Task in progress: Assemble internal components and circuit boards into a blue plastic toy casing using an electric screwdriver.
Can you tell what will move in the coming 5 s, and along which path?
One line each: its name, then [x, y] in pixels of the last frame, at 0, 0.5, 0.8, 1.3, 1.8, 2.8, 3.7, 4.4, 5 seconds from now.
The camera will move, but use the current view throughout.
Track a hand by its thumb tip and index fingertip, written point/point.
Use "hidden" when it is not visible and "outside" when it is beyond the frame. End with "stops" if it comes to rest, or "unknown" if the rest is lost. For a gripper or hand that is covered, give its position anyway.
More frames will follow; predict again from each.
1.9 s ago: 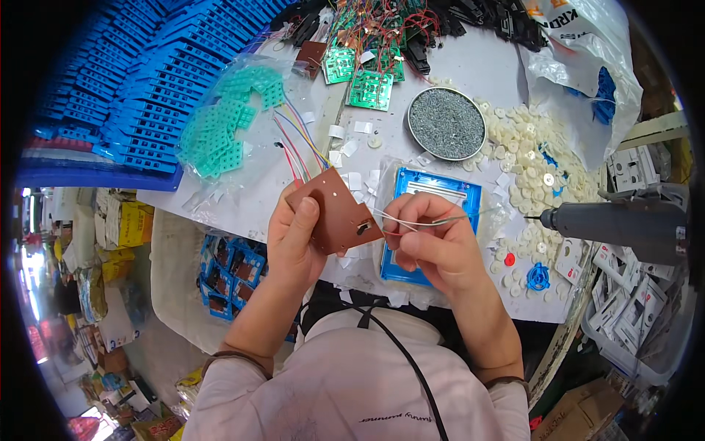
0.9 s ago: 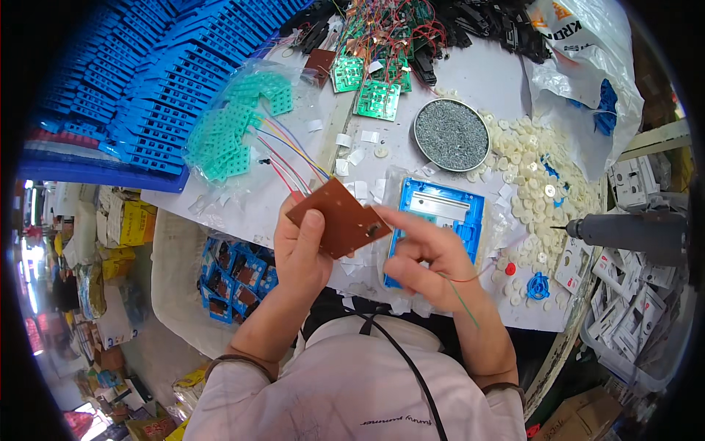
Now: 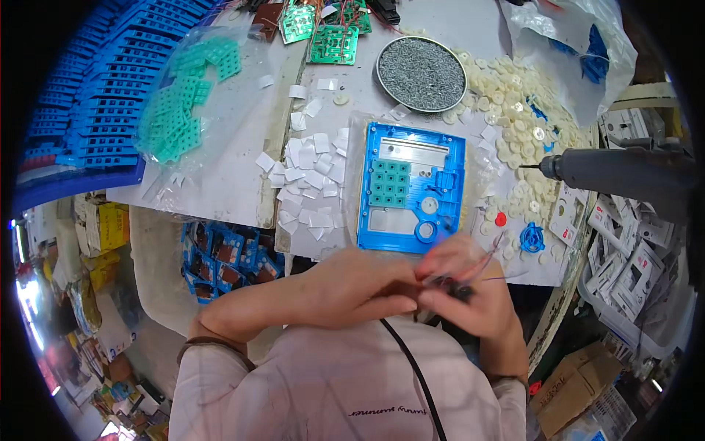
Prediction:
brown circuit board with wires: [441, 286] [402, 187] [398, 186] [397, 183] [398, 186] [393, 178] stops
gray electric screwdriver: [622, 173] [622, 173] [622, 173] [622, 173] [622, 173] [622, 173] [622, 173] [627, 162] [570, 275]
small copper buzzer disc: hidden [383, 232] [371, 222] [373, 221] [374, 219] hidden [371, 224] [371, 224] hidden
left hand: [401, 302]/[409, 282] [368, 271]/[371, 209] [362, 294]/[377, 236] [369, 239]/[377, 211] [347, 217]/[350, 205] [374, 247]/[387, 207] [403, 81]/[399, 75] [426, 57]/[412, 48] [409, 242]/[405, 228]
right hand: [426, 305]/[429, 262] [414, 170]/[417, 162] [409, 168]/[413, 152] [407, 167]/[416, 156] [410, 175]/[414, 167] [399, 239]/[404, 187] [393, 258]/[399, 209] [616, 178]/[601, 104] [517, 318]/[546, 257]

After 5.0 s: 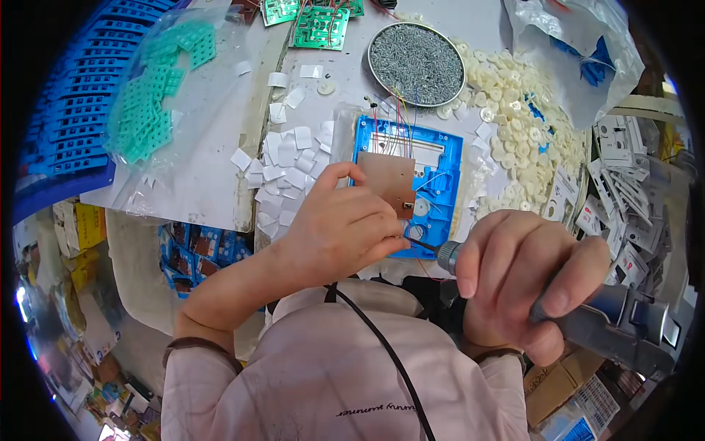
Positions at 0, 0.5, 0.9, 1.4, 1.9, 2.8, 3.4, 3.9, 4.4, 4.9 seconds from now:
gray electric screwdriver: [573, 309] [567, 296] [568, 299] [570, 304] [563, 306] [567, 237] [520, 197] [552, 252] [520, 230] [494, 255]
left hand: [399, 248]/[396, 235] [398, 251]/[392, 238] [400, 267]/[395, 247] [396, 254]/[396, 239] [392, 255]/[390, 241] [376, 207]/[372, 195] [365, 228]/[357, 220] [383, 219]/[385, 213] [401, 46]/[394, 49] [400, 49]/[390, 50]
right hand: [523, 363]/[557, 301] [513, 346]/[543, 287] [528, 341]/[553, 287] [525, 364]/[560, 303] [485, 359]/[519, 297] [485, 237]/[505, 192] [418, 178]/[450, 159] [514, 290]/[524, 219] [464, 259]/[476, 199] [408, 261]/[430, 232]

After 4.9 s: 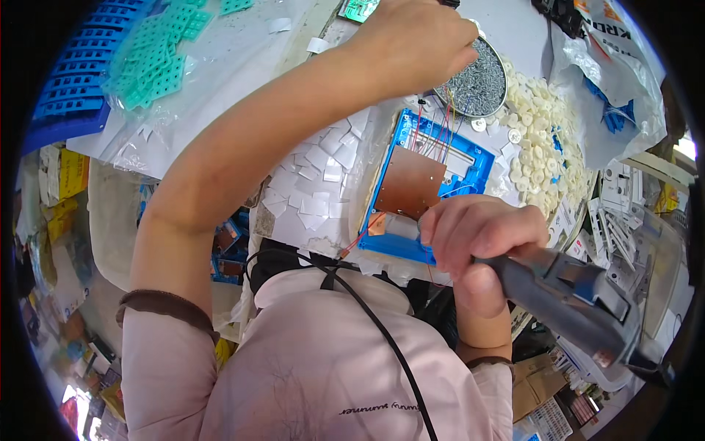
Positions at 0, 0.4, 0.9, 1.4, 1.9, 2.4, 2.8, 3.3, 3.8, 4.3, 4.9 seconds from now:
gray electric screwdriver: [540, 287] [534, 295] [553, 286] [537, 213] [585, 236] [614, 242] stops
left hand: [462, 53]/[449, 51] [391, 197]/[390, 189] [386, 215]/[389, 200] [381, 220]/[376, 210] [358, 253]/[355, 230] [347, 205]/[346, 202] [365, 234]/[376, 220] [366, 230]/[374, 215] [379, 215]/[384, 210] [375, 226]/[370, 221] [380, 255]/[383, 241]
right hand: [459, 279]/[481, 252] [448, 287]/[473, 258] [514, 320]/[532, 252] [450, 183]/[467, 157] [550, 244]/[579, 132] [481, 260]/[543, 226] [444, 262]/[454, 252] [451, 271]/[458, 266] [395, 223]/[400, 213] [399, 244]/[400, 228] [404, 241]/[408, 234]

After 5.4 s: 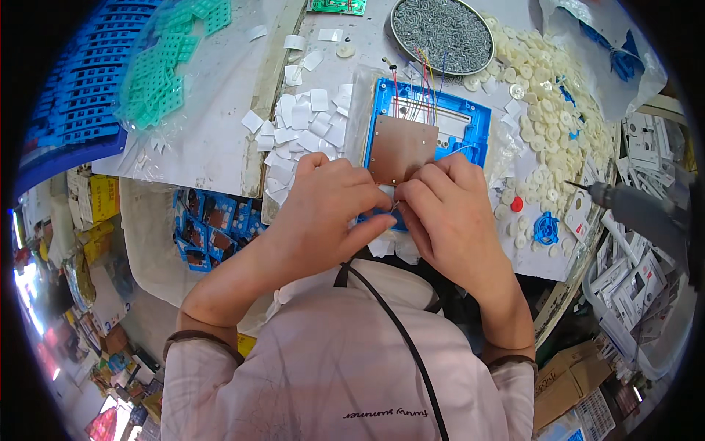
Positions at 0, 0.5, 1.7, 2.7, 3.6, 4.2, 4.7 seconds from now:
small copper buzzer disc: hidden hidden [391, 200] [406, 208] [413, 213] [395, 191] [395, 198]
left hand: [381, 225]/[377, 214] [375, 218]/[378, 205] [368, 203]/[379, 198] [386, 217]/[394, 213] [397, 225]/[394, 208] [367, 207]/[379, 198] [373, 199]/[372, 188]
right hand: [404, 210]/[407, 198] [404, 202]/[407, 193] [403, 201]/[405, 192] [415, 226]/[415, 210] [423, 221]/[426, 215] [408, 210]/[407, 203] [419, 241]/[405, 204]

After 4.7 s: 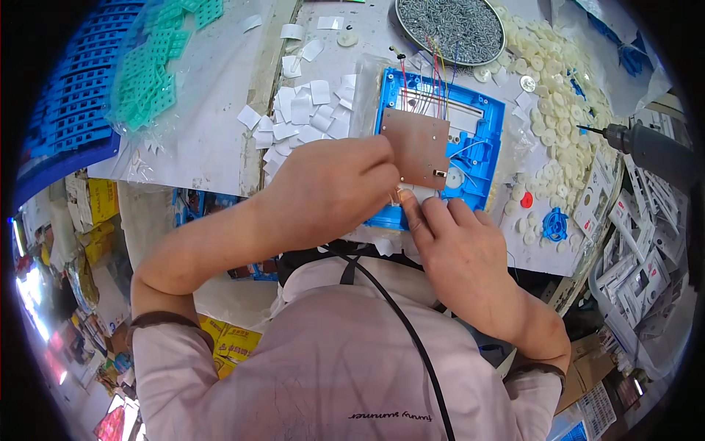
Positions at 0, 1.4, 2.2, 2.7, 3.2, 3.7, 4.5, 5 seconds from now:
small copper buzzer disc: [403, 195] [390, 191] [391, 191] [391, 190] hidden hidden hidden hidden
left hand: [381, 197]/[379, 185] [351, 217]/[345, 187] [352, 157]/[339, 160] [348, 171]/[340, 170] [388, 202]/[401, 190] [440, 230]/[447, 196] [463, 200]/[464, 183] [412, 241]/[428, 236]
right hand: [428, 239]/[414, 201] [419, 238]/[401, 191] [422, 242]/[402, 193] [426, 238]/[412, 196] [429, 235]/[413, 196] [455, 245]/[457, 219] [460, 256]/[464, 242] [466, 247]/[470, 243]

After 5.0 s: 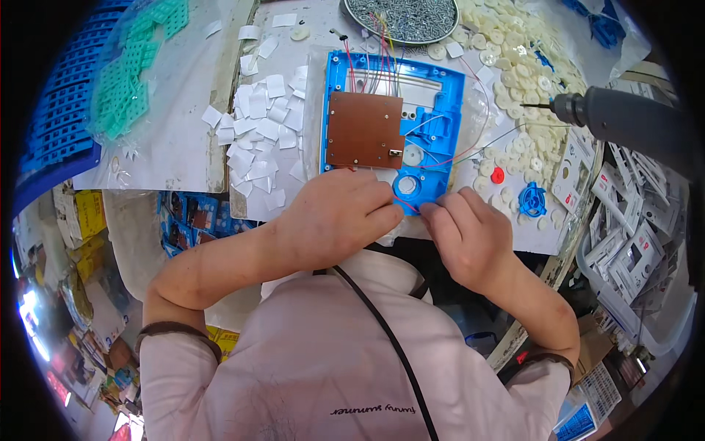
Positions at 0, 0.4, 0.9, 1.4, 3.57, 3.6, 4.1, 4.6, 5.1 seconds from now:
left hand: [376, 225]/[391, 217] [375, 220]/[390, 214] [379, 225]/[392, 216] [378, 228]/[415, 218] [382, 81]/[388, 72] [383, 81]/[388, 72] [380, 88]/[384, 80] [401, 106]/[393, 102] [393, 131]/[393, 129]
right hand: [434, 227]/[437, 222] [437, 217]/[439, 211] [433, 219]/[437, 212] [436, 221]/[432, 209] [433, 75]/[421, 58] [432, 74]/[423, 62] [408, 144]/[406, 141] [409, 166]/[406, 143] [405, 162]/[408, 150]

